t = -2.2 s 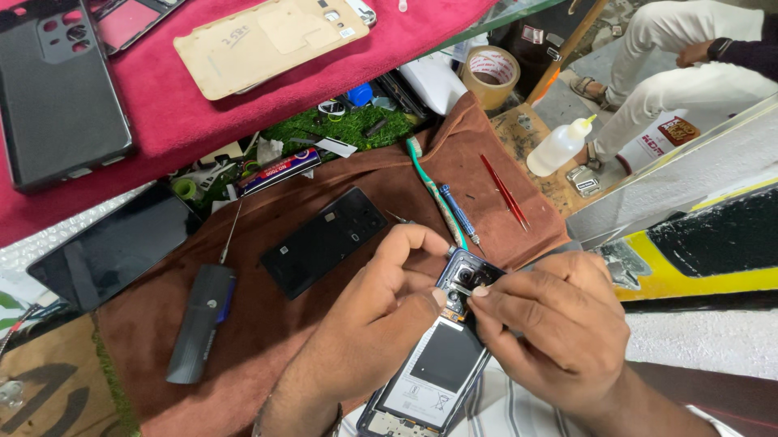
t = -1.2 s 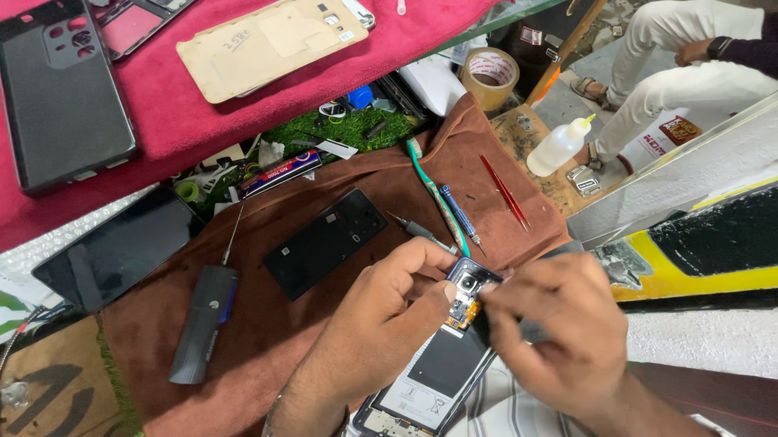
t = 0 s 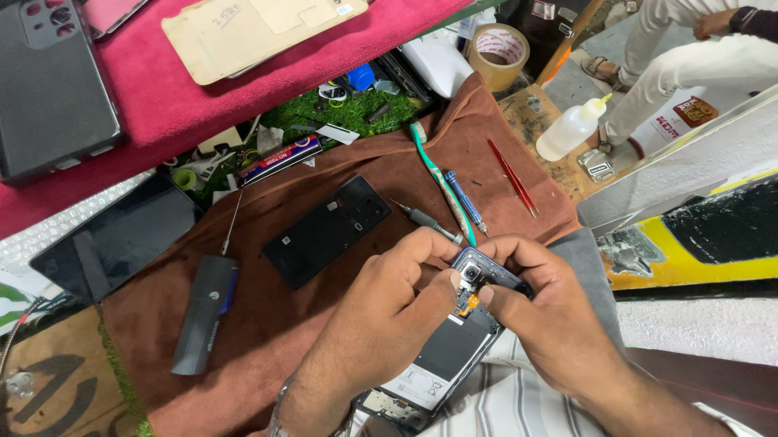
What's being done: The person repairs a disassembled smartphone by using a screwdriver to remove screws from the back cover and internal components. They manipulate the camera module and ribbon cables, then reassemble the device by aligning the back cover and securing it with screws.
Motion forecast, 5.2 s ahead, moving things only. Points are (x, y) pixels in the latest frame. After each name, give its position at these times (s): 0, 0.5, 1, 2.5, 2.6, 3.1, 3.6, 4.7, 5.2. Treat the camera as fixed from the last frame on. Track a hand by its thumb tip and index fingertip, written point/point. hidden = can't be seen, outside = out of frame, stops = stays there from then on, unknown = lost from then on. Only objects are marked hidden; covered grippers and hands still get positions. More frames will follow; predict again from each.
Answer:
opened blue smartphone: (447, 346) (426, 327) (372, 308) (354, 311) stops
silver precision screwdriver: (425, 220) (425, 220) (425, 220) (480, 165) (507, 140) (459, 229) (460, 223) (442, 239) (436, 244)
left hand: (452, 277)/(462, 271) (433, 266)/(448, 256) (380, 260)/(385, 250) (340, 250)/(336, 250) (340, 249)/(336, 249) (333, 249)/(329, 244) (375, 242)/(374, 244) (393, 265)/(385, 257) (366, 262)/(364, 248)
right hand: (481, 292)/(472, 266) (454, 276)/(452, 266) (418, 260)/(418, 253) (477, 163)/(509, 133) (503, 137)/(535, 115) (458, 227)/(480, 193) (461, 224)/(494, 182) (440, 251)/(460, 204) (426, 257)/(451, 216)

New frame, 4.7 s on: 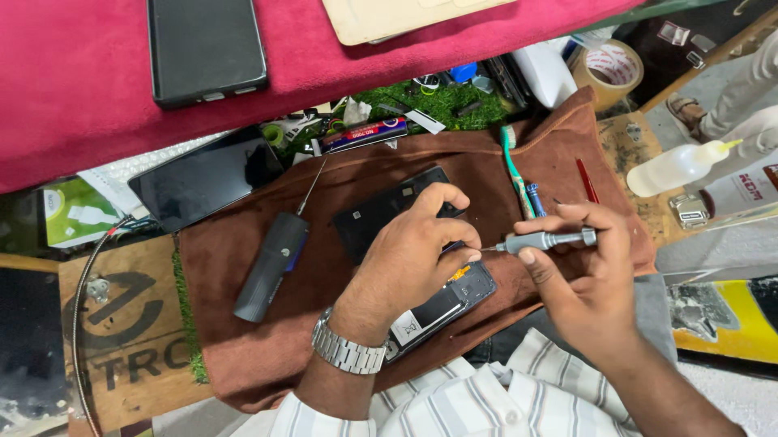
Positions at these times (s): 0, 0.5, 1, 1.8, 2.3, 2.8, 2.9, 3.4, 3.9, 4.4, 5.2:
silver precision screwdriver: (543, 242) (525, 245) (510, 257) (496, 259) (472, 243) (469, 247) hidden hidden hidden hidden (508, 214)
left hand: (478, 258)/(472, 248) (442, 249)/(440, 235) (447, 245)/(438, 237) (446, 245)/(437, 240) (416, 213)/(409, 205) (414, 225)/(410, 220) (414, 227)/(410, 223) (406, 219)/(405, 212) (407, 223)/(409, 219) (406, 222)/(408, 220) (452, 222)/(451, 220)
right hand: (527, 254)/(566, 210) (504, 257)/(542, 221) (495, 264)/(529, 243) (479, 268)/(504, 246) (468, 253)/(460, 221) (477, 242)/(461, 211) (474, 240)/(457, 203) (473, 250)/(462, 224) (467, 246)/(457, 218) (467, 259)/(454, 228) (511, 203)/(512, 191)

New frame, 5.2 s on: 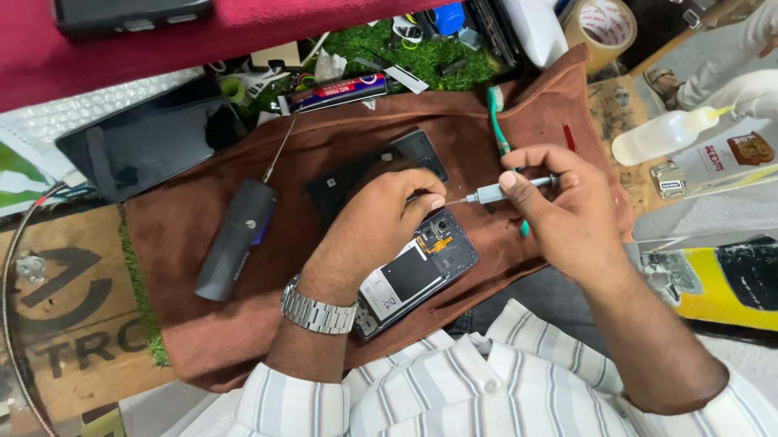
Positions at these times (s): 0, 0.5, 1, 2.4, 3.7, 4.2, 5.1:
opened blue smartphone: (411, 272) (411, 272) (411, 272) (411, 272) (411, 272) (411, 272) (440, 272)
silver precision screwdriver: (501, 191) (492, 189) (468, 193) hidden hidden hidden (465, 179)
left hand: (442, 199)/(441, 196) (438, 208)/(434, 201) (426, 215)/(425, 211) (376, 183)/(374, 147) (386, 154)/(384, 152) (412, 152)/(412, 147) (447, 315)/(421, 220)
right hand: (505, 179)/(506, 166) (492, 184)/(493, 165) (468, 201)/(459, 173) (441, 210)/(431, 176) (436, 214)/(425, 172) (483, 171)/(491, 159) (563, 219)/(554, 222)

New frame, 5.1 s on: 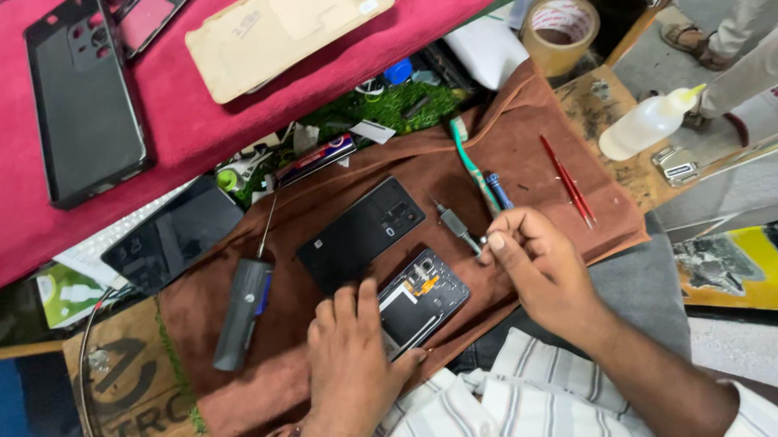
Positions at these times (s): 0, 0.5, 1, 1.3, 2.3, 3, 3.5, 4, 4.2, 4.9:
opened blue smartphone: (411, 310) (295, 278) (305, 280) (306, 276) (304, 282) (311, 257) (320, 255) (315, 269) (326, 276) (352, 292)
small SIM tray: (484, 242) (436, 274) (356, 330) (350, 328) (370, 308) hidden hidden hidden hidden hidden
left hand: (422, 351)/(375, 272) (276, 271)/(340, 247) (292, 256)/(347, 259) (301, 251)/(354, 255) (306, 252)/(356, 257) (329, 239)/(373, 255) (317, 243)/(391, 207) (285, 278)/(412, 235) (282, 281)/(431, 236) (291, 284)/(450, 259)
right hand: (497, 239)/(492, 242) (449, 275)/(451, 264) (369, 333)/(368, 324) (360, 339)/(359, 325) (377, 318)/(381, 302) (411, 309)/(404, 293) (478, 266)/(501, 220) (498, 263)/(518, 229) (488, 267)/(511, 235) (486, 267)/(506, 229)

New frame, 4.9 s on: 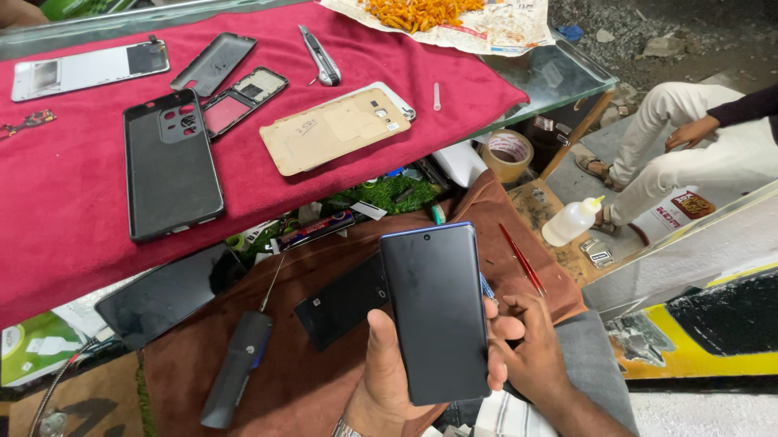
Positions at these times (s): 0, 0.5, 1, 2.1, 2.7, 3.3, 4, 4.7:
opened blue smartphone: (435, 313) (438, 312) (412, 303) (449, 321) (416, 297) (424, 290) (442, 293) (439, 289)
clear plastic nozzle cap: (436, 96) (436, 96) (436, 96) (436, 96) hidden hidden (630, 184) (616, 195)
left hand: (360, 313)/(487, 306) (367, 327)/(482, 307) (315, 343)/(444, 295) (381, 339)/(491, 319) (361, 309)/(464, 296) (359, 287)/(460, 286) (352, 281)/(462, 286) (361, 274)/(470, 278)
right hand: (491, 332)/(510, 298) (491, 330)/(506, 299) (502, 322)/(516, 297) (496, 297)/(508, 283) (437, 105)/(438, 73) (553, 67)/(555, 74) (633, 184)/(632, 177) (609, 194)/(612, 192)

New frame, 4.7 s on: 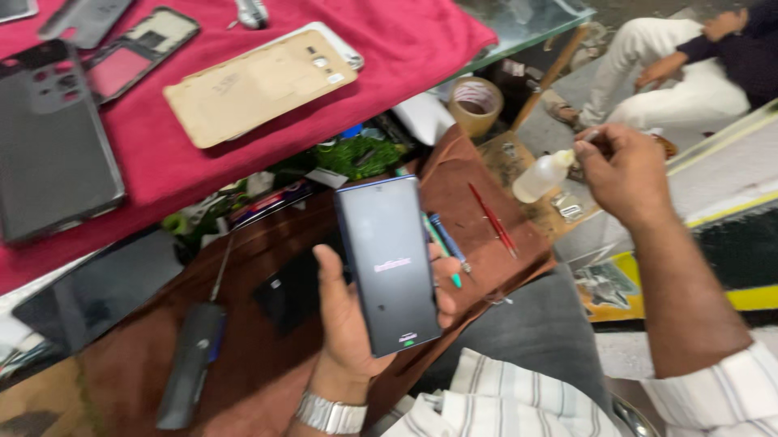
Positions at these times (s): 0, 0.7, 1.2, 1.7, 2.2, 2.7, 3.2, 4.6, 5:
opened blue smartphone: (389, 265) (364, 282) (351, 324) (351, 333) (351, 333) (351, 333) (351, 333) (351, 333) hidden
black phone back cover: (295, 289) (295, 289) (295, 289) (295, 289) (295, 289) (280, 260) (267, 274) (346, 259) (323, 252)
gray rotary glue remover tool: (191, 364) (191, 364) (191, 364) (224, 355) (439, 322) (456, 350) (518, 400) (568, 309) (562, 308)
clear plastic nozzle cap: (583, 144) (562, 150) stops
left hand: (311, 251)/(432, 246) (392, 317)/(358, 258) (365, 354)/(308, 312) (238, 373)/(194, 363) (358, 299)/(336, 279) (300, 275)/(300, 255) (216, 294)/(323, 238) (292, 267)/(370, 226) (265, 274)/(354, 227)
right hand: (576, 145)/(580, 142) (449, 267)/(455, 241) (443, 272)/(445, 248) (418, 317)/(412, 297) (456, 290)/(422, 296) (461, 359)/(441, 300) (526, 416)/(503, 340) (619, 313)/(533, 259) (614, 312)/(533, 263)

